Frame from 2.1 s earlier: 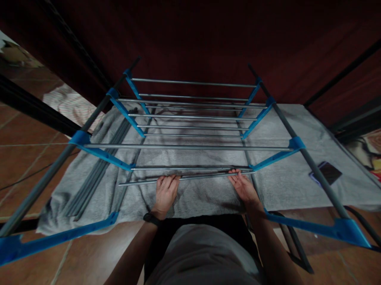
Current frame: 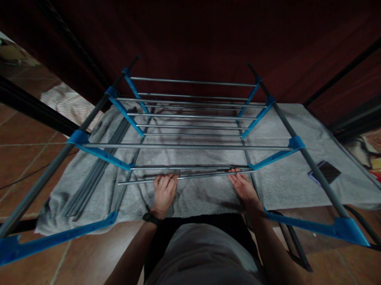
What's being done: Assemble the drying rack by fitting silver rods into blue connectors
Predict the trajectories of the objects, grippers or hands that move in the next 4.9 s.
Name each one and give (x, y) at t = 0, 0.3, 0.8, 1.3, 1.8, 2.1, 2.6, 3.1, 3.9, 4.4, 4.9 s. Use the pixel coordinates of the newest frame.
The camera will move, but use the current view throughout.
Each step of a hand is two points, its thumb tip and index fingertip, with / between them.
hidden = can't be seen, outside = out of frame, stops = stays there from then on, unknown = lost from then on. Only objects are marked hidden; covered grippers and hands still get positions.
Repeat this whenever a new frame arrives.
left hand: (176, 181)/(179, 176) (175, 182)/(179, 176) (176, 182)/(178, 177) (174, 182)/(178, 176) (173, 181)/(177, 176) (173, 181)/(177, 176) (165, 180)/(168, 176) (153, 177)/(156, 173) (145, 176)/(145, 172) (145, 182)/(148, 177) (146, 182)/(149, 177)

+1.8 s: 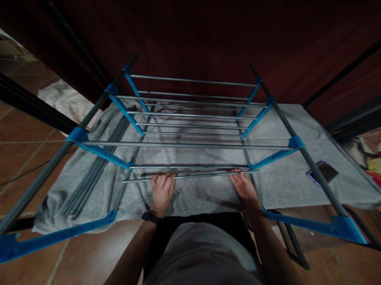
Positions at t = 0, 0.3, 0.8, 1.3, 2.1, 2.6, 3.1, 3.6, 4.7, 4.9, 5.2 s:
left hand: (173, 180)/(177, 175) (173, 180)/(177, 175) (165, 179)/(168, 175) (153, 176)/(155, 172) (144, 175)/(145, 171) (144, 180)/(147, 176) stops

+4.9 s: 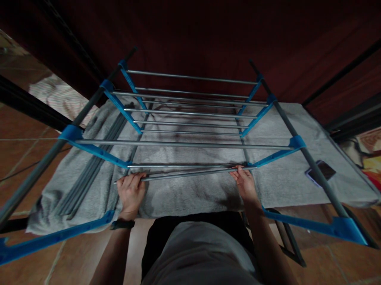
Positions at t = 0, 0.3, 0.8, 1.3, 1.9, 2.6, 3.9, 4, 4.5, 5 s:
left hand: (143, 180)/(146, 176) (143, 180)/(146, 176) (142, 179)/(146, 175) (143, 178)/(146, 174) (140, 173)/(143, 169) (141, 172)/(145, 168) (144, 174)/(149, 171) (145, 174)/(149, 171) stops

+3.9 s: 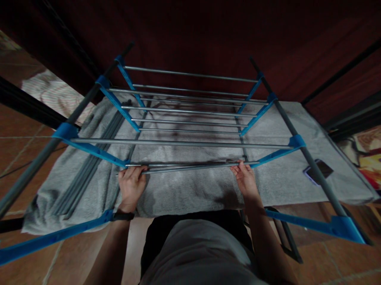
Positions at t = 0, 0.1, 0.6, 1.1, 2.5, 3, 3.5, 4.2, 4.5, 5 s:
silver metal rod: (188, 169) (188, 169) (189, 169) (189, 169) (183, 162) (181, 162) stops
left hand: (143, 173)/(147, 170) (143, 173)/(147, 170) (144, 175)/(149, 171) (145, 176)/(149, 172) (139, 163)/(143, 157) (137, 161)/(142, 157) (137, 157)/(142, 154) (137, 158)/(143, 153) (140, 159)/(143, 151) (96, 157)/(106, 153)
right hand: (241, 163)/(242, 166) (242, 163)/(241, 166) (242, 164)/(241, 166) (241, 163)/(241, 165) (242, 162)/(243, 165) (243, 160)/(239, 164) (226, 163)/(223, 166) (208, 164)/(204, 161) (200, 164)/(193, 159) (201, 165)/(194, 160)

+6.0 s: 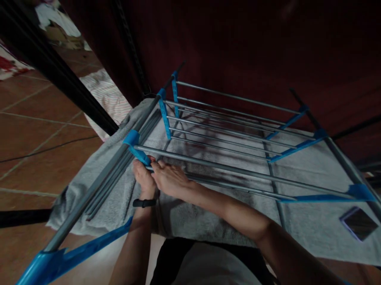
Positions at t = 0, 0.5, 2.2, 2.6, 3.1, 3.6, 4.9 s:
silver metal rod: (205, 181) (208, 182) (208, 183) (210, 184) (212, 184) stops
right hand: (155, 173)/(153, 168) (148, 172)/(150, 163) (143, 169)/(152, 168) (149, 172)/(152, 170) (153, 170)/(150, 168) stops

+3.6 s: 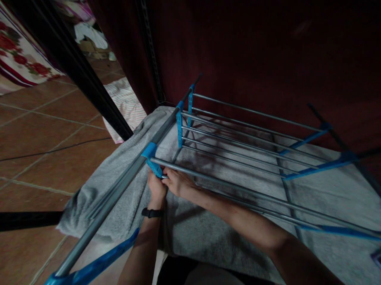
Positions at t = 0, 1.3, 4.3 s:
silver metal rod: (223, 199) (225, 199) (256, 210)
drying rack frame with blue connectors: (227, 177) (229, 177) (261, 183)
left hand: (161, 172)/(161, 175) (163, 172)/(161, 176) (162, 185)/(159, 179)
right hand: (163, 181)/(160, 178) (163, 180)/(161, 178) (288, 231)/(281, 217)

